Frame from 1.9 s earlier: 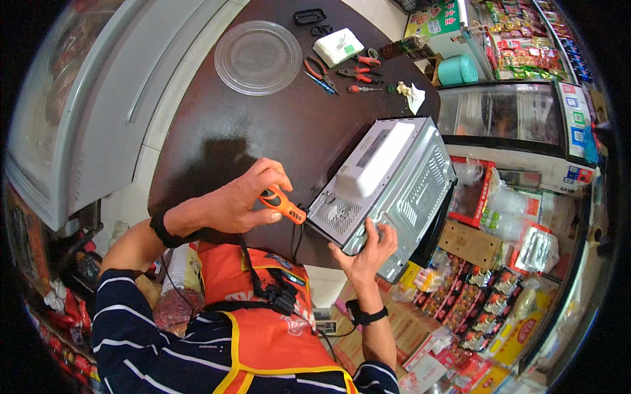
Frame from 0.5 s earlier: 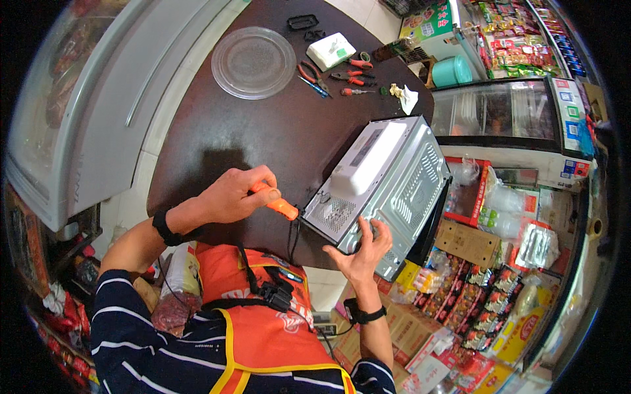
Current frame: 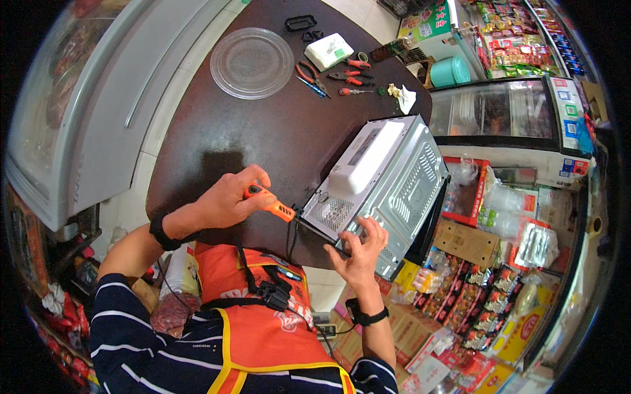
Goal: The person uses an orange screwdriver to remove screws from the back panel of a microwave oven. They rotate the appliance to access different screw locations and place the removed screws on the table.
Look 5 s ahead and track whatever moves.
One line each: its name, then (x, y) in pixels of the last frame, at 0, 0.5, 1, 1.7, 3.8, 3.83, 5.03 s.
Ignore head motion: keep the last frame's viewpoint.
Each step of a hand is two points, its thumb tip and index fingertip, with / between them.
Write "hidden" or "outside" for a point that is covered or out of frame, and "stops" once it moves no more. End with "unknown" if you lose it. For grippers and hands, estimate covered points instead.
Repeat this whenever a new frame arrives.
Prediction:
silver microwave oven: (380, 191) (379, 192) (378, 192) (379, 192) (384, 186) (384, 186) (405, 184)
large orange screwdriver: (276, 206) (271, 205) (276, 202) (274, 202) (256, 178) (256, 178) (322, 155)
left hand: (269, 198)/(264, 184) (270, 208)/(273, 183) (272, 200)/(270, 176) (274, 206)/(275, 180) (237, 164)/(233, 170) (236, 164)/(233, 170) (329, 171)/(323, 173)
right hand: (328, 247)/(343, 236) (331, 245)/(341, 239) (331, 245)/(342, 240) (333, 243)/(336, 239) (332, 243)/(334, 242) (332, 244)/(333, 243) (353, 211)/(362, 190)

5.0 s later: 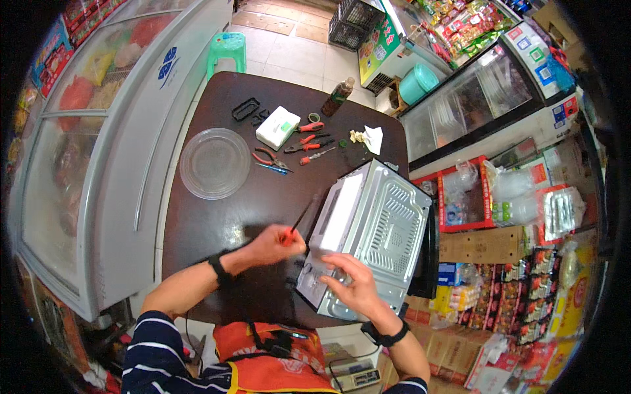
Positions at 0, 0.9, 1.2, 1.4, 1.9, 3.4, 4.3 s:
large orange screwdriver: (291, 233) (347, 154) (312, 172) (275, 219) (262, 284) (311, 302) (316, 273)
left hand: (300, 246)/(296, 248) (349, 161)/(343, 162) (318, 182)/(310, 183) (283, 226)/(276, 224) (267, 295)/(262, 288) (316, 307)/(316, 300) (326, 287)/(322, 279)
right hand: (323, 279)/(325, 260) (347, 296)/(350, 285) (345, 290)/(349, 279) (348, 283)/(353, 273) (345, 307)/(354, 290) (361, 319)/(364, 319) (408, 279)/(402, 279)

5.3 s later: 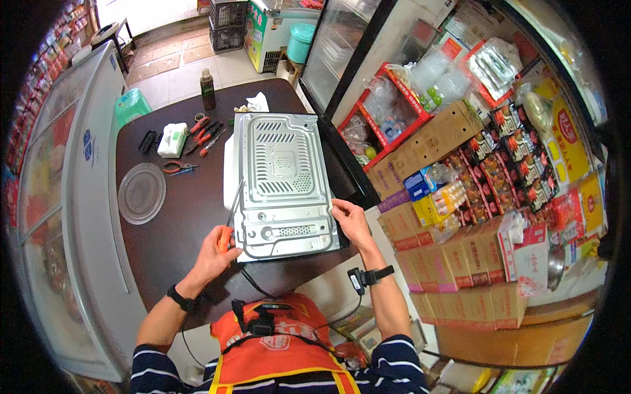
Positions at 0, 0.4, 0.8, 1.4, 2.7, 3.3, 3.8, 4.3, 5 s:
large orange screwdriver: (228, 229) (228, 237) (225, 231) (226, 235) (242, 217) (238, 213) (233, 212) (223, 214) (222, 212)
left hand: (241, 250)/(233, 234) (240, 253)/(237, 243) (238, 240)/(237, 232) (234, 241)/(238, 230) (248, 196)/(254, 193) (252, 195)/(250, 195) (250, 198)/(244, 197) (242, 198)/(236, 196) (242, 198)/(237, 196)
right hand: (332, 209)/(331, 201) (336, 205)/(335, 203) (340, 206)/(339, 205) (348, 206)/(349, 204) (344, 176)/(351, 185) (335, 171)/(341, 184) (328, 172)/(334, 182) (333, 179)/(334, 180) (335, 174)/(333, 185)

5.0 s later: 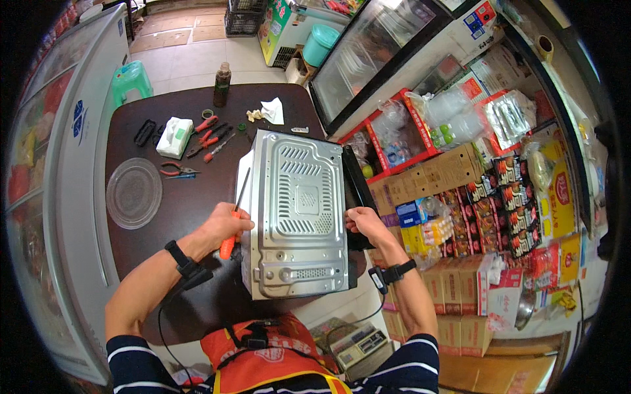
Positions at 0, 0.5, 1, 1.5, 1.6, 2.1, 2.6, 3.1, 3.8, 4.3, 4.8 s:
large orange screwdriver: (230, 237) (230, 240) (253, 295) (279, 315) (289, 311) (201, 253) (196, 244) stops
small red-handled screwdriver: (217, 149) (217, 149) (217, 149) (217, 149) (217, 149) (217, 149) (217, 149) (222, 149) (238, 252) (240, 264) (247, 244)
left hand: (253, 225)/(247, 221) (250, 224)/(246, 218) (253, 306)/(259, 278) (289, 318)/(284, 296) (297, 316)/(293, 294) (211, 250)/(206, 241) (210, 195)/(205, 191) (215, 163)/(215, 156) (231, 259)/(232, 253) (241, 265)/(241, 259) (255, 244)/(251, 249)
right hand: (349, 209)/(343, 218) (348, 204)/(344, 210) (339, 252)/(338, 240) (339, 243)/(337, 228) (338, 243)/(336, 227) (331, 243)/(337, 226) (339, 248)/(342, 234) (338, 250)/(342, 237) (337, 240)/(346, 220) (340, 234)/(348, 215) (346, 232)/(354, 214)

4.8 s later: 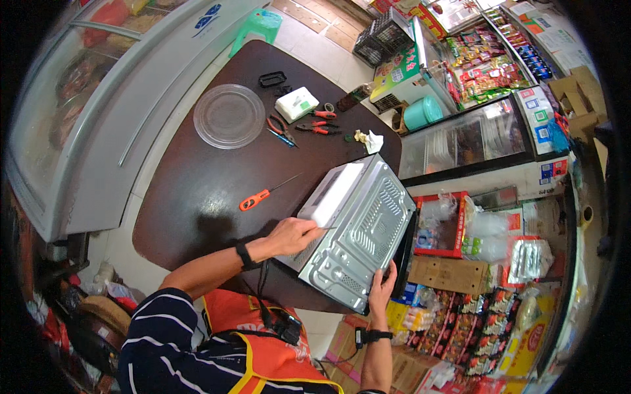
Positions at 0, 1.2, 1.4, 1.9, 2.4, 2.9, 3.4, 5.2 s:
small red-handled screwdriver: (317, 230) (309, 231) (318, 236) (336, 256) (338, 258) (341, 260) (344, 262) (255, 184)
left hand: (319, 234)/(308, 236) (303, 236)/(298, 234) (301, 239)/(307, 236) (307, 256)/(321, 251) (318, 267)/(314, 261) (310, 268)/(316, 255) (319, 264)/(319, 253) (243, 200)/(241, 191)
right hand: (379, 270)/(391, 261) (381, 273)/(391, 264) (378, 272)/(388, 263) (372, 269)/(384, 259) (368, 268)/(381, 258) (368, 268)/(381, 257) (365, 267)/(379, 256) (358, 275)/(379, 261)

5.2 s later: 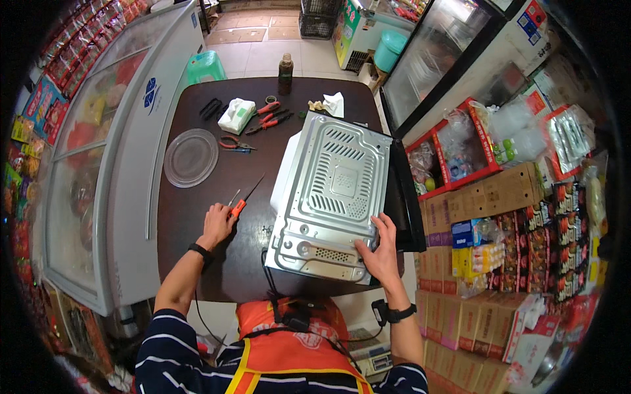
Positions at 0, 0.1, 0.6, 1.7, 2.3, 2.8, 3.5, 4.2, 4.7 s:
large orange screwdriver: (238, 208) (239, 208) (245, 211) (227, 240) (216, 245) (403, 311) (425, 250) (411, 178) (359, 139)
small red-handled screwdriver: (232, 200) (232, 200) (233, 201) (226, 221) (210, 233) (363, 303) (391, 239) (381, 284) (378, 282)
left hand: (235, 218)/(231, 211) (236, 220)/(232, 211) (238, 214)/(234, 213) (228, 238)/(222, 237) (217, 244)/(213, 244) (381, 297)/(353, 295) (412, 243)/(387, 252) (392, 289)/(379, 286) (392, 286)/(377, 280)
right hand: (357, 242)/(373, 218) (366, 240)/(378, 218) (373, 234)/(377, 218) (400, 241)/(388, 219) (409, 189)/(401, 174) (390, 206)/(380, 201) (399, 243)/(376, 249) (361, 182)/(354, 194) (338, 152)/(321, 142)

